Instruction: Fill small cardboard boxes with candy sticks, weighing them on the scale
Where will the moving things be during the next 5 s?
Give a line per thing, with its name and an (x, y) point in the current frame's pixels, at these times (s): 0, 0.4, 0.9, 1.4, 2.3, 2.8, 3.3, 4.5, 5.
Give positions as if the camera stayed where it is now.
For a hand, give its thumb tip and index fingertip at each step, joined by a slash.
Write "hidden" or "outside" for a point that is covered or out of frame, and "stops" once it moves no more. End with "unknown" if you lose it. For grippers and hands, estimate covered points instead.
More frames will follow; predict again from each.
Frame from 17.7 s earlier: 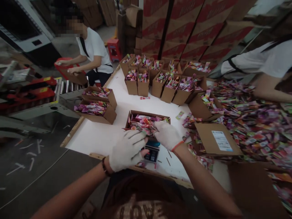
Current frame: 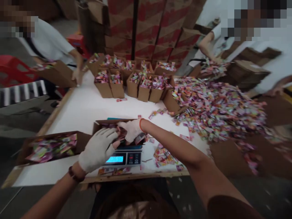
small cardboard box of candy sticks: (118, 134) (118, 138) (115, 134) (124, 132) (128, 137) stops
handful of candy sticks: hidden (168, 150) (164, 157) (163, 122) (127, 136) (127, 136) (127, 136) hidden hidden
left hand: (118, 139)/(118, 138) (110, 137)/(112, 126) (102, 131)/(92, 121) (104, 128)/(103, 119) (113, 136)/(110, 127) (92, 163)/(93, 170) (115, 172)/(115, 174) (120, 136)/(119, 134) (85, 138)/(90, 136)
right hand: (127, 143)/(115, 125) (170, 136)/(171, 126) (167, 161)/(162, 153) (155, 124)/(146, 111) (158, 122)/(161, 126) (161, 156)/(158, 155) (160, 150)/(160, 152) (149, 145)/(148, 143) (153, 141)/(158, 139)

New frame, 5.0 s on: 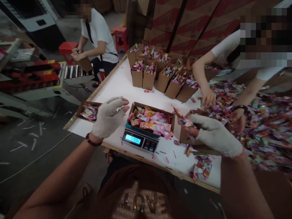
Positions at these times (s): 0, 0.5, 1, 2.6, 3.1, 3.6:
small cardboard box of candy sticks: (151, 121) (151, 121) (151, 121) (91, 137) (97, 108) (100, 99)
small cardboard box of candy sticks: (192, 129) (192, 129) (192, 129) (192, 129) (194, 125) (189, 120)
left hand: (127, 106)/(130, 106) (112, 118)/(114, 118) (121, 111)/(124, 110) unknown
right hand: (183, 127)/(186, 128) (160, 119)/(159, 119) (184, 113)/(181, 109) (107, 133)/(109, 124) (182, 123)/(186, 119) (190, 137)/(185, 133)

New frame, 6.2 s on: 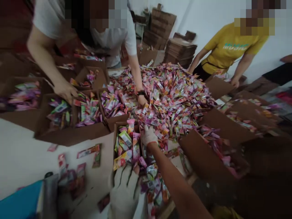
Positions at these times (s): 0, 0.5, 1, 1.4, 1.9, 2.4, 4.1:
handful of candy sticks: (148, 119) (122, 145) outside hidden hidden hidden hidden
left hand: (133, 177)/(138, 167) outside unknown

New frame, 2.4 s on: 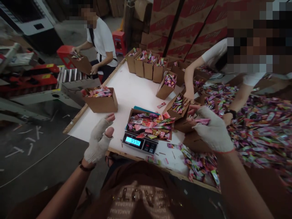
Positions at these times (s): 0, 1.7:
small cardboard box of candy sticks: (151, 125) (139, 125)
left hand: (112, 127)/(114, 117) (121, 117)/(120, 118)
right hand: (185, 118)/(185, 109) (150, 131)/(144, 128)

